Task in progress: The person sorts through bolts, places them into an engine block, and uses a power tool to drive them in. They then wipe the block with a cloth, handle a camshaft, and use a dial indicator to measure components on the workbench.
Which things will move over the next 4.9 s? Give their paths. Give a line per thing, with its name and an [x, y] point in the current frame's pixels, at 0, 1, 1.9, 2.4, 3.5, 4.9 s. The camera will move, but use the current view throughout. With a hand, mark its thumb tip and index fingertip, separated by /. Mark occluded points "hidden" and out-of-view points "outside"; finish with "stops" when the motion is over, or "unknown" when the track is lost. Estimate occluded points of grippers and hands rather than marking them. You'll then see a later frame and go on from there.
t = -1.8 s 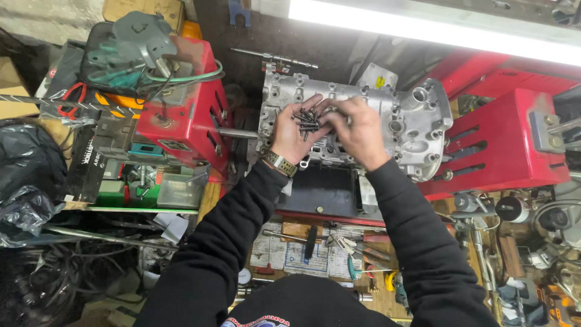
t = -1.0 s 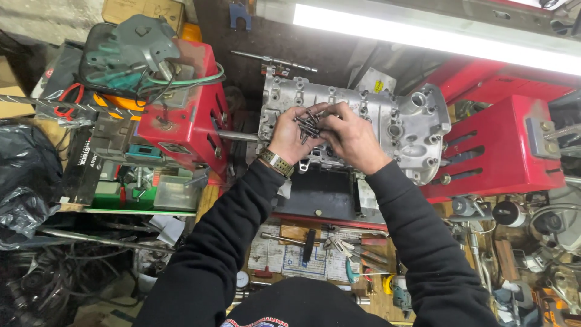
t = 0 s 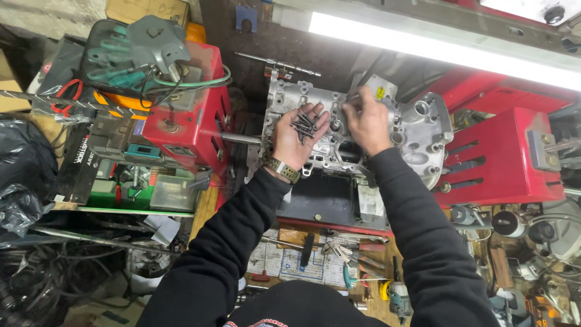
bunch of dark bolts: [304, 125] [303, 126] [294, 123] [298, 124] [283, 129] [255, 146]
left hand: [296, 110]/[311, 107] [294, 109]/[312, 104] [285, 107]/[303, 101] [288, 105]/[309, 101] [283, 112]/[290, 112] [253, 135]/[263, 138]
right hand: [345, 104]/[353, 96] [352, 110]/[342, 100] [342, 90]/[347, 82] [324, 99]/[323, 92] [301, 90]/[307, 86] [310, 105]/[315, 100]

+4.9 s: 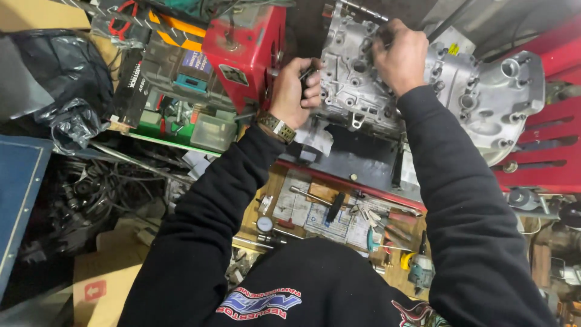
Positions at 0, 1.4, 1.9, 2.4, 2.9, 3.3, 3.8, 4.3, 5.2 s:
bunch of dark bolts: [307, 74] hidden [316, 87] [321, 89] [323, 97] [323, 100] [306, 94] [305, 101] [303, 86]
left hand: [307, 62]/[318, 67] [343, 69]/[346, 72] [316, 74]/[327, 66] [318, 65]/[331, 67] [326, 86]/[334, 73] [332, 83]/[335, 75] [305, 70]/[312, 74] [307, 71]/[320, 72] [292, 56]/[301, 51]
right hand: [376, 38]/[383, 34] [359, 73]/[357, 67] [362, 76]/[367, 72] [347, 86]/[347, 75] [338, 102]/[337, 91] [346, 97]/[348, 88] [350, 105]/[353, 101] [325, 100]/[321, 94] [324, 91]/[331, 85]

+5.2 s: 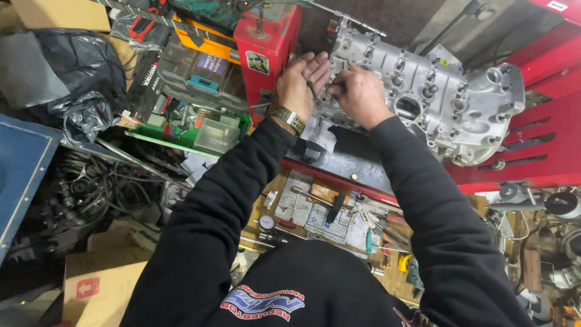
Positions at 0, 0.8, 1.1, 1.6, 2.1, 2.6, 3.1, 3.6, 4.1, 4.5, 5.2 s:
white paper scrap: [320, 136] [320, 136] [320, 136] [320, 136] [320, 136] [320, 136] [320, 136] [319, 145] [322, 141] [313, 137] [320, 150]
left hand: [302, 60]/[311, 56] [313, 38]/[326, 48] [316, 40]/[324, 37] [331, 27]/[343, 31] [354, 33]/[343, 23] [355, 58]/[346, 52] [303, 126]/[303, 115] [297, 141]/[293, 127] [295, 129]/[294, 120] [311, 146]/[317, 132] [303, 156]/[307, 148]
right hand: [333, 89]/[339, 84] [351, 62]/[358, 54] [346, 70]/[352, 63] [345, 78]/[344, 71] [368, 111]/[372, 107] [389, 126]/[392, 122] [321, 162]/[341, 144] [337, 144]/[336, 151] [340, 146]/[338, 153] [336, 160]/[335, 163] [338, 175]/[338, 159]

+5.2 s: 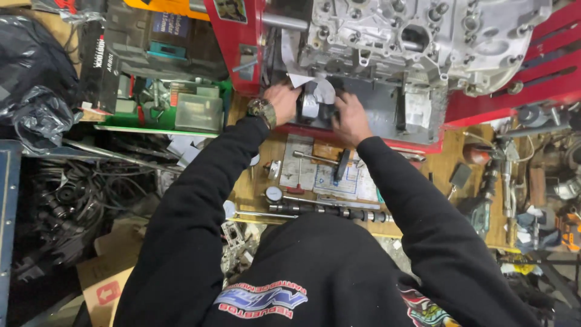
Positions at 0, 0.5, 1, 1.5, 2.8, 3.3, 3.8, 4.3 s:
left hand: [294, 101]/[298, 91] [282, 104]/[285, 93] [293, 123]/[300, 110] [299, 121]/[292, 115] [338, 184]/[329, 169] [344, 182]/[341, 162] [337, 176]/[330, 162] [334, 179]/[318, 164]
right hand: [335, 116]/[333, 98] [320, 100]/[322, 95] [331, 126]/[322, 119] [338, 139]/[336, 134] [354, 182]/[355, 167] [347, 187]/[348, 170] [339, 182]/[340, 168] [341, 186]/[348, 164]

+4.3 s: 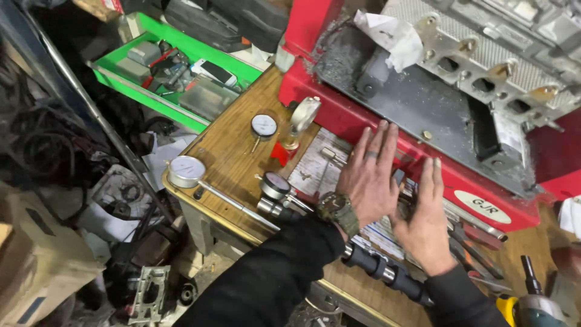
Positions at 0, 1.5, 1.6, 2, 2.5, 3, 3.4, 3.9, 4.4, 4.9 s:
left hand: [396, 178]/[389, 123] outside outside outside outside outside outside outside outside outside
right hand: [392, 209]/[433, 160] [576, 49]/outside outside outside outside outside outside outside outside outside

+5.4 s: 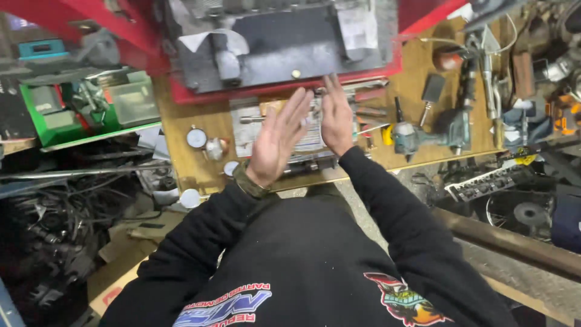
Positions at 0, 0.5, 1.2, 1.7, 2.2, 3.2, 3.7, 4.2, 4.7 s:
teal cordless impact driver: [410, 138] [410, 125] [421, 123] [359, 51] outside outside outside outside outside
left hand: [270, 106]/[302, 89] [311, 108]/[315, 98] [390, 127]/[402, 82] [346, 97]/[344, 28] outside outside outside outside outside
right hand: [326, 96]/[327, 76] [407, 137]/[406, 110] [432, 147]/[434, 119] [375, 91]/[376, 83] outside outside outside outside outside

